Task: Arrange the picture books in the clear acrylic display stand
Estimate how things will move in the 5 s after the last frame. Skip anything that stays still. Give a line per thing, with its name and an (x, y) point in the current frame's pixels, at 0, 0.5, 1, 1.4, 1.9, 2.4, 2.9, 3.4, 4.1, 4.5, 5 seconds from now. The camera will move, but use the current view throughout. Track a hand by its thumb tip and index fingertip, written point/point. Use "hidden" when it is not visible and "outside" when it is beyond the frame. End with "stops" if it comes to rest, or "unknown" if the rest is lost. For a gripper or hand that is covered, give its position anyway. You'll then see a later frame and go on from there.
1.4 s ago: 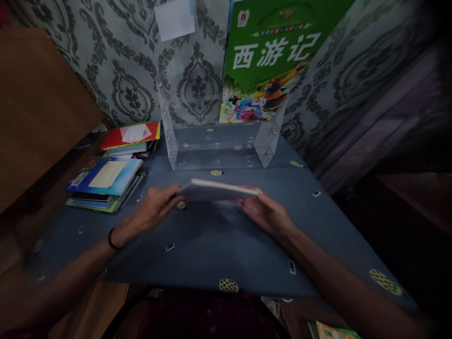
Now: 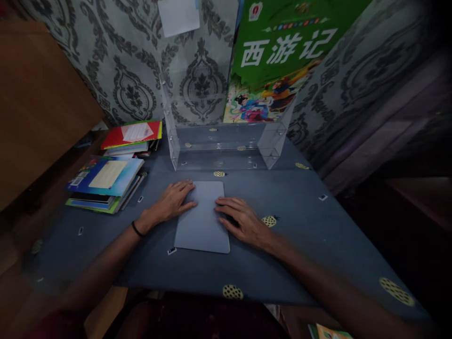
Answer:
left hand: (196, 203)/(195, 189) (184, 195)/(189, 174) (184, 195)/(191, 177) (203, 201)/(215, 191) (216, 220)/(232, 214) (211, 239)/(228, 235) (191, 200)/(197, 190) (191, 200)/(197, 190) (190, 200)/(187, 180) (184, 187)/(181, 176) (201, 195)/(197, 181)
right hand: (218, 219)/(211, 210) (183, 209)/(180, 191) (209, 199)/(204, 187) (222, 180)/(212, 174) (220, 183)/(210, 176) (218, 187)/(209, 182) (172, 286)/(161, 260) (186, 309)/(179, 255) (222, 281)/(212, 243) (217, 262)/(209, 241) (230, 214)/(230, 192)

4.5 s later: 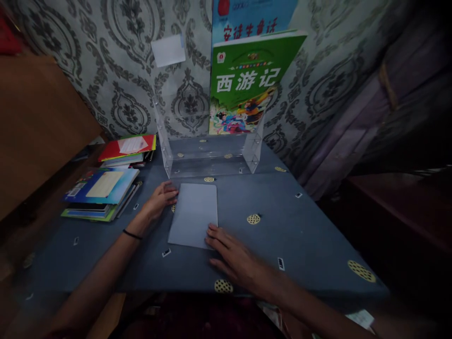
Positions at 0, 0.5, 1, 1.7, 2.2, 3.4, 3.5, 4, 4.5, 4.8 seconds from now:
plain grey notebook: (195, 215) (200, 212) (205, 190) (223, 141) (246, 69) (243, 95) stops
left hand: (177, 192)/(174, 183) (192, 197)/(189, 186) unknown
right hand: (209, 259)/(201, 240) (218, 213)/(218, 194) (225, 195)/(219, 194) (242, 148)/(236, 154) (268, 76)/(262, 88) (256, 104)/(262, 93) (256, 105)/(262, 93) (257, 104)/(261, 102) (257, 106)/(260, 106) (259, 109)/(263, 108)

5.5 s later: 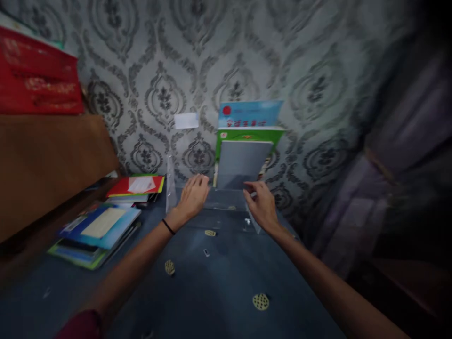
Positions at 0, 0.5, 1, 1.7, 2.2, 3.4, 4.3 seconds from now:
blue picture book with a cream text panel: (101, 224) (102, 222) (104, 230) (150, 281) (160, 292) (168, 298) (159, 294)
left hand: (207, 188)/(208, 185) (131, 229)/(125, 215) (117, 247)/(124, 232) (154, 328)/(173, 297) outside/(181, 327) (158, 254)/(163, 242) (149, 234)/(157, 232)
right hand: (244, 191)/(241, 186) (203, 248)/(197, 247) (200, 254)/(195, 254) (182, 315)/(175, 282) (197, 280)/(185, 277) (203, 262)/(187, 257) (120, 295)/(119, 275)

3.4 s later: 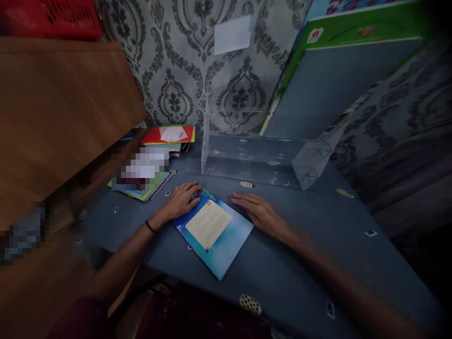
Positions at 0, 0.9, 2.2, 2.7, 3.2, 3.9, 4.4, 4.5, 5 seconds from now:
blue picture book with a cream text panel: (210, 229) (197, 220) (200, 222) (205, 220) (213, 227) (223, 226) (225, 235) (225, 236) (238, 238)
left hand: (198, 197)/(201, 188) (190, 179)/(195, 179) (226, 281)/(235, 261) (197, 261)/(197, 262) (214, 197)/(213, 199) (226, 245)/(232, 241) (232, 264)/(242, 251) (231, 264)/(243, 249) (228, 258)/(234, 248)
right hand: (243, 208)/(226, 202) (171, 221)/(167, 208) (189, 199)/(184, 190) (213, 179)/(205, 177) (217, 176)/(208, 173) (216, 177)/(209, 181) (214, 184)/(207, 185) (214, 189)/(207, 189) (232, 223)/(220, 223)

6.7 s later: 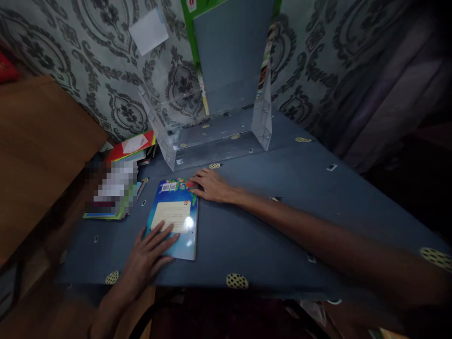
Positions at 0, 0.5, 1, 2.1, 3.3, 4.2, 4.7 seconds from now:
blue picture book with a cream text panel: (173, 218) (178, 210) (182, 206) stops
left hand: (170, 253)/(178, 234) (156, 270)/(172, 246) (220, 204)/(212, 191) (212, 197)/(213, 187) (212, 197)/(213, 194) (209, 193)/(212, 186) (212, 197)/(212, 194)
right hand: (191, 191)/(190, 183) (217, 196)/(211, 197) (228, 184)/(215, 178) (230, 182)/(217, 178) (231, 181)/(220, 178) (223, 189)/(216, 191) (223, 188)/(218, 191)

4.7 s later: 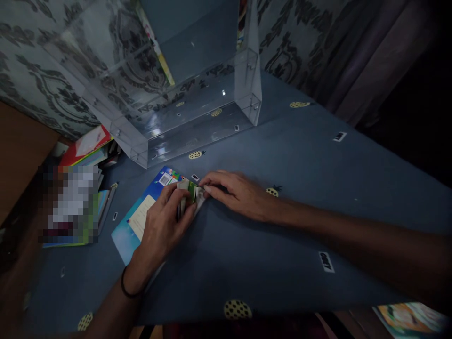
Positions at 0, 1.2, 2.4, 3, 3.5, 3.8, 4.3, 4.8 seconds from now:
left hand: (192, 202)/(191, 196) (197, 206)/(205, 195) (190, 207)/(196, 207) (193, 204)/(190, 199) (187, 204)/(199, 194) (191, 208)/(205, 196) (187, 202)/(194, 191) (182, 205)/(196, 198)

